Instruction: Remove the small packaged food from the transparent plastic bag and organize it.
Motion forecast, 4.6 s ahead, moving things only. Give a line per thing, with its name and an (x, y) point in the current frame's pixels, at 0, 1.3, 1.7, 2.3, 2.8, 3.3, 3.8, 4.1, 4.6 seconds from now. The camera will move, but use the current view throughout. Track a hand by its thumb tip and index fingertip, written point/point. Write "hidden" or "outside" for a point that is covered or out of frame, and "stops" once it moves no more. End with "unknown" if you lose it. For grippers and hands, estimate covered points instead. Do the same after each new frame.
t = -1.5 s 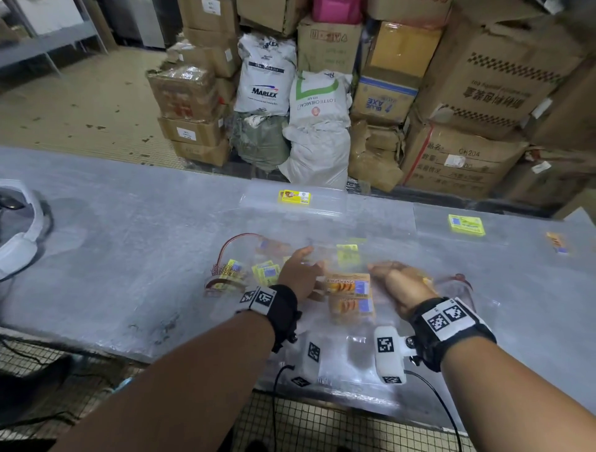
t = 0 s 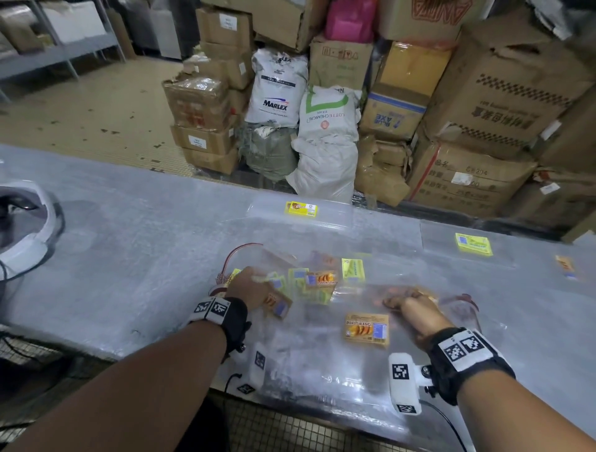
clear bags with orange labels: (367, 329) (364, 330) (388, 343) (409, 345) (399, 310) (396, 298) (403, 295) (405, 295) (402, 300)
clear bag with orange label: (321, 279) (321, 279) (321, 279) (321, 279) (321, 279) (315, 271) (333, 227) (366, 235) (394, 252)
left hand: (270, 284)/(266, 275) (333, 299)/(328, 303) (362, 314)/(357, 319) (324, 303)/(311, 287) (313, 274)/(290, 263) (300, 264)/(290, 243) (321, 222)/(298, 203) (349, 230)/(334, 218) (379, 247)/(358, 229)
right hand: (386, 306)/(383, 294) (382, 301)/(376, 299) (399, 320)/(408, 319) (417, 318)/(416, 310) (418, 287)/(414, 277) (410, 274)/(407, 263) (414, 265)/(412, 253) (417, 266)/(413, 255) (423, 249)/(409, 261)

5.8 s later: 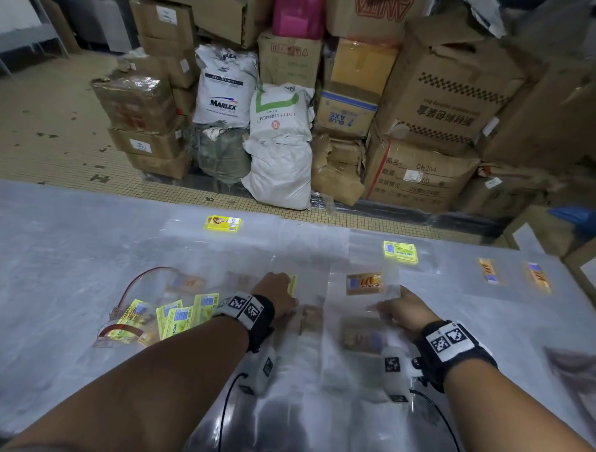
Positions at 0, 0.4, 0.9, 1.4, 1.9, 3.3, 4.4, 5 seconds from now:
clear bags with orange labels: (363, 339) (386, 346) (399, 351) (393, 347) (384, 339) (490, 306) (550, 295) (547, 305)
clear bag with orange label: (364, 282) (388, 289) (403, 295) (399, 290) (386, 280) (509, 270) (563, 259) (555, 269)
left hand: (297, 297)/(286, 276) (321, 335)/(314, 299) (326, 322)/(321, 298) (305, 308)/(302, 292) (341, 307)/(340, 298) (474, 277)/(480, 258) (523, 277)/(522, 266) (522, 279)/(524, 275)
right hand: (376, 311)/(369, 300) (406, 316)/(396, 302) (419, 324)/(413, 311) (412, 320)/(405, 304) (401, 310)/(395, 294) (522, 287)/(526, 274) (581, 274)/(593, 267) (574, 276)/(593, 277)

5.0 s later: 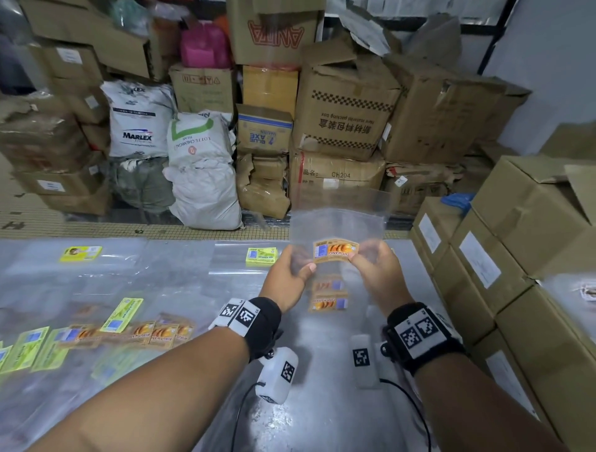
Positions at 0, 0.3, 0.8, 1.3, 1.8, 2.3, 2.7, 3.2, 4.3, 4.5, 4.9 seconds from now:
clear bags with orange labels: (330, 284) (327, 295) (324, 293) (300, 304) (312, 291) (322, 298) (314, 301) (311, 298) (309, 299) (312, 299) (318, 297)
clear bag with orange label: (335, 250) (333, 258) (345, 243) (339, 263) (320, 294) (336, 300) (336, 304) (335, 303) (341, 304) stops
left hand: (313, 264)/(309, 259) (310, 269)/(303, 265) (313, 273)/(309, 259) (292, 280)/(295, 275) (274, 264)/(288, 263) (286, 278)/(294, 267) (258, 280)/(262, 267) (246, 273)/(265, 264) (236, 272)/(247, 264) (249, 290)/(244, 265) (259, 288)/(256, 284)
right hand: (352, 254)/(357, 252) (349, 261)/(354, 256) (358, 250)/(365, 246) (359, 269)/(361, 268) (344, 286)/(378, 251) (344, 283)/(344, 284) (360, 295)/(364, 292) (364, 293)/(358, 285) (359, 294)/(356, 288) (360, 294)/(359, 283) (360, 295)/(361, 287)

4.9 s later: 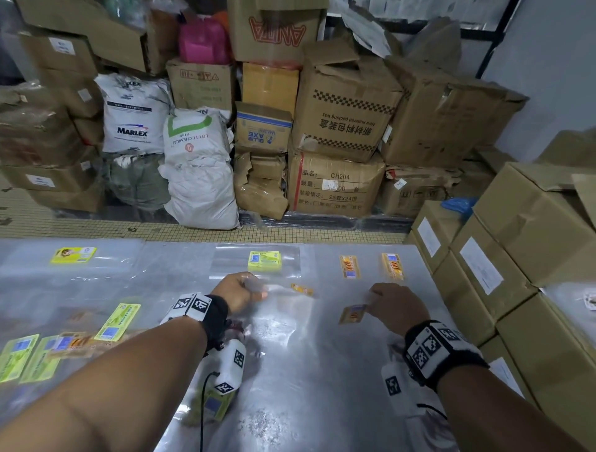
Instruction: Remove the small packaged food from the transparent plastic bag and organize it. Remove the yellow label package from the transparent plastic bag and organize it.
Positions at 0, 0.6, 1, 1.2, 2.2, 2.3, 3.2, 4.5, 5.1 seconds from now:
clear bags with orange labels: (326, 306) (324, 304) (323, 302) (318, 301) (319, 301) (319, 301) (373, 271) (371, 274) (356, 267)
clear bag with orange label: (352, 314) (352, 312) (353, 308) (349, 305) (348, 308) (347, 307) (399, 274) (395, 277) hidden
left hand: (265, 295)/(261, 291) (263, 296)/(260, 267) (267, 288)/(255, 285) (263, 288)/(252, 284) (264, 291)/(264, 292) (262, 293)/(265, 293) (330, 260)/(323, 257) (331, 266)/(315, 251) (311, 256)/(315, 252)
right hand: (369, 304)/(370, 295) (370, 301)/(372, 308) (373, 300)/(374, 302) (374, 300)/(379, 304) (372, 310)/(373, 304) (367, 307)/(368, 297) (417, 264)/(422, 263) (418, 267)/(422, 266) (378, 240)/(379, 234)

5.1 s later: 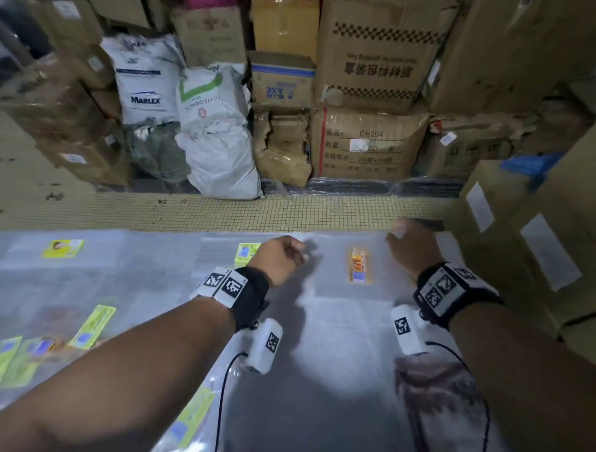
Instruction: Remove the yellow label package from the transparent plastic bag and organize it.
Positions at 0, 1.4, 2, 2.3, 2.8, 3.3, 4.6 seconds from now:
narrow clear bags with yellow labels: (92, 327) (92, 327) (97, 330) (69, 317) outside outside outside
left hand: (300, 256)/(305, 250) (0, 357)/outside (2, 332)/(7, 311) outside/(8, 304) outside outside outside
right hand: (393, 233)/(396, 223) (88, 312)/(126, 287) (104, 314)/(125, 288) (92, 302)/(86, 280) outside/(22, 276) outside/(43, 322) outside/(19, 327)

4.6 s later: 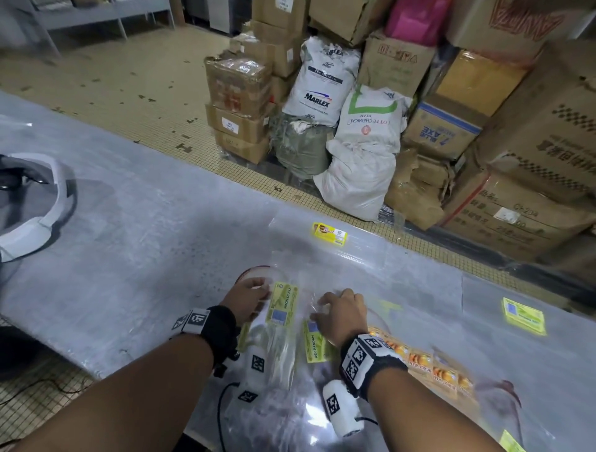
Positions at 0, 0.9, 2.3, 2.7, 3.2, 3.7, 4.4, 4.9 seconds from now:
narrow clear bags with yellow labels: (281, 306) (258, 284) (229, 291) (236, 284) (212, 290) (217, 296) (232, 282) (227, 290)
clear bag with yellow label: (318, 342) (286, 336) hidden hidden hidden hidden hidden hidden
clear bag with yellow label: hidden hidden (274, 313) (273, 321) (273, 330) (259, 315) (232, 288) (225, 295)
left hand: (269, 282)/(273, 288) (255, 260)/(258, 265) (220, 268)/(226, 276) (229, 258)/(234, 274) (198, 264)/(204, 276) (205, 273)/(213, 286) (223, 252)/(231, 277) (222, 265)/(225, 276)
right hand: (311, 311)/(318, 300) (298, 295)/(311, 285) (285, 279)/(279, 282) (261, 267)/(261, 272) (265, 309)/(291, 290) (263, 300)/(269, 294) (241, 280)/(246, 272) (296, 306)/(302, 306)

